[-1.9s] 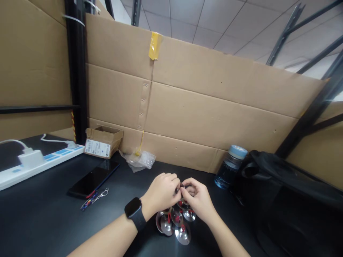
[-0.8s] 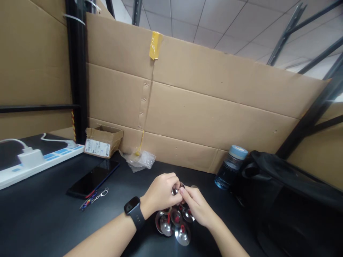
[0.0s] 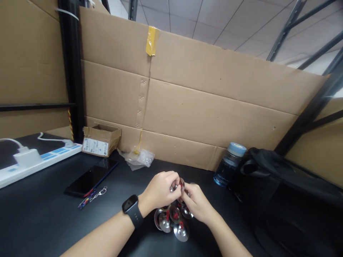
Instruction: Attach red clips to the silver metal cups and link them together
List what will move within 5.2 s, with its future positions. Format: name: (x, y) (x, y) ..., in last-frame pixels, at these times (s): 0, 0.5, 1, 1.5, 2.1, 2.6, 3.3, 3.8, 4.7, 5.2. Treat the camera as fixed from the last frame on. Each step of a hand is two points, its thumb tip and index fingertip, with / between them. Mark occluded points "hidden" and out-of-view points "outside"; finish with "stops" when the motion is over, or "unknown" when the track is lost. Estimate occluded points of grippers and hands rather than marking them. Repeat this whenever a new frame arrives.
left hand: (177, 187)/(176, 188) (180, 186)/(180, 187) (179, 183)/(177, 189) (179, 184)/(175, 192) (181, 183)/(178, 188) (181, 185)/(180, 187) (181, 184)/(183, 187) stops
right hand: (179, 188)/(180, 199) (180, 189)/(181, 200) (180, 189)/(180, 201) (180, 192)/(180, 201) (177, 194)/(177, 201) (174, 195)/(174, 197) (173, 192)/(174, 196) stops

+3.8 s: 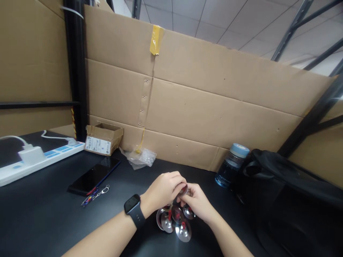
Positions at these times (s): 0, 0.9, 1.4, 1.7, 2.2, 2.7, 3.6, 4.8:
silver metal cup: (183, 191) (184, 191) (184, 190) (184, 190) (183, 190) (185, 189) (186, 179) (186, 180)
left hand: (184, 184)/(185, 188) (184, 185)/(187, 189) (183, 183)/(186, 188) (183, 183)/(186, 188) (183, 183)/(187, 187) (184, 184)/(188, 188) (166, 176)/(170, 179) (163, 179)/(166, 180)
right hand: (176, 193)/(177, 196) (177, 195)/(176, 195) (177, 195)/(177, 194) (177, 194)/(176, 193) (176, 196)/(176, 193) (177, 196)/(177, 193) (183, 186)/(181, 179) (186, 180)/(181, 178)

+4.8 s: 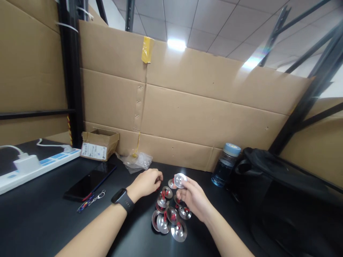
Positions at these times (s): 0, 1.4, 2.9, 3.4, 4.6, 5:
silver metal cup: (180, 181) (200, 181) (192, 190) (191, 190) hidden hidden
left hand: (159, 181)/(162, 182) (171, 181)/(174, 183) (175, 207)/(180, 206) (174, 187)/(174, 191) (177, 187)/(178, 190) (178, 183)/(180, 186)
right hand: (180, 181)/(176, 179) (195, 183)/(198, 178) (189, 194)/(188, 188) (188, 184)/(188, 184) (178, 186)/(181, 193) (178, 187)/(179, 191)

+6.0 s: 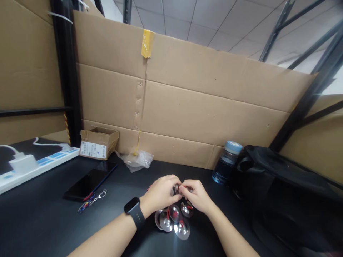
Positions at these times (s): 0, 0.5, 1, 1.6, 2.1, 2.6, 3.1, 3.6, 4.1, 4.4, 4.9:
left hand: (180, 196)/(183, 189) (180, 196)/(183, 179) (177, 185)/(179, 187) (176, 189)/(179, 190) (175, 189)/(180, 189) (176, 190)/(180, 191) (176, 191)/(180, 191) (176, 192)/(179, 192) (175, 193)/(179, 193) (174, 192)/(178, 191) (174, 190)/(177, 190)
right hand: (180, 187)/(181, 196) (181, 184)/(183, 193) (181, 184)/(182, 193) (178, 191)/(178, 191) (175, 200)/(175, 186) (177, 197)/(175, 186) (177, 196)/(173, 183) (178, 196)/(174, 182) (179, 196)/(176, 187) (179, 196)/(175, 178) (179, 195)/(176, 175)

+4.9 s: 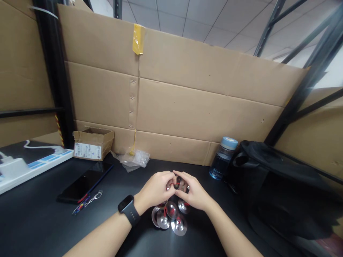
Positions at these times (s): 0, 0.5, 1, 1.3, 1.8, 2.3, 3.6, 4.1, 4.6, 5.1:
silver metal cup: (175, 182) (170, 181) (171, 183) (172, 184) (172, 188) (172, 186) (164, 173) (159, 171) (171, 184) (170, 180)
small red clip: hidden (172, 180) (179, 185) (179, 189) (182, 196) (181, 191) (177, 179) (178, 177) (179, 180) (176, 173)
left hand: (170, 187)/(174, 187) (170, 182)/(174, 183) (175, 186)/(179, 186) (176, 188)/(178, 188) (178, 195)/(180, 194) (176, 190)/(179, 191) (166, 175)/(170, 173) (161, 172)/(162, 164) (176, 192)/(179, 182) (173, 185)/(175, 178)
right hand: (175, 191)/(172, 172) (179, 187)/(177, 169) (178, 191)/(177, 181) (179, 192)/(172, 174) (177, 192)/(173, 172) (175, 193)/(171, 178) (178, 182)/(179, 184) (180, 179)/(181, 181) (178, 181)/(178, 182) (179, 179)/(177, 172)

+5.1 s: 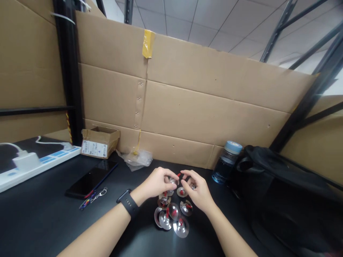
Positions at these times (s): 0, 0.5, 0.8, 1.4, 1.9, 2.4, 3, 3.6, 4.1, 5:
silver metal cup: (173, 181) (176, 181) (183, 178) (193, 186) (193, 187) (192, 187) (192, 186) (191, 185) hidden hidden
small red clip: (179, 175) (177, 168) (169, 168) hidden hidden hidden hidden hidden hidden hidden
left hand: (175, 187)/(178, 180) (180, 183)/(178, 172) (167, 171)/(169, 173) (149, 181)/(155, 182) (158, 187)/(158, 182) (159, 187)/(164, 187) (158, 190)/(162, 189) (155, 189)/(160, 189) stops
right hand: (182, 182)/(180, 174) (176, 192)/(176, 177) (184, 185)/(183, 172) (192, 190)/(191, 184) (192, 193)/(190, 185) (190, 190)/(186, 183) (189, 188)/(185, 182) (187, 186)/(184, 182) (181, 190)/(178, 185) (175, 194)/(169, 187)

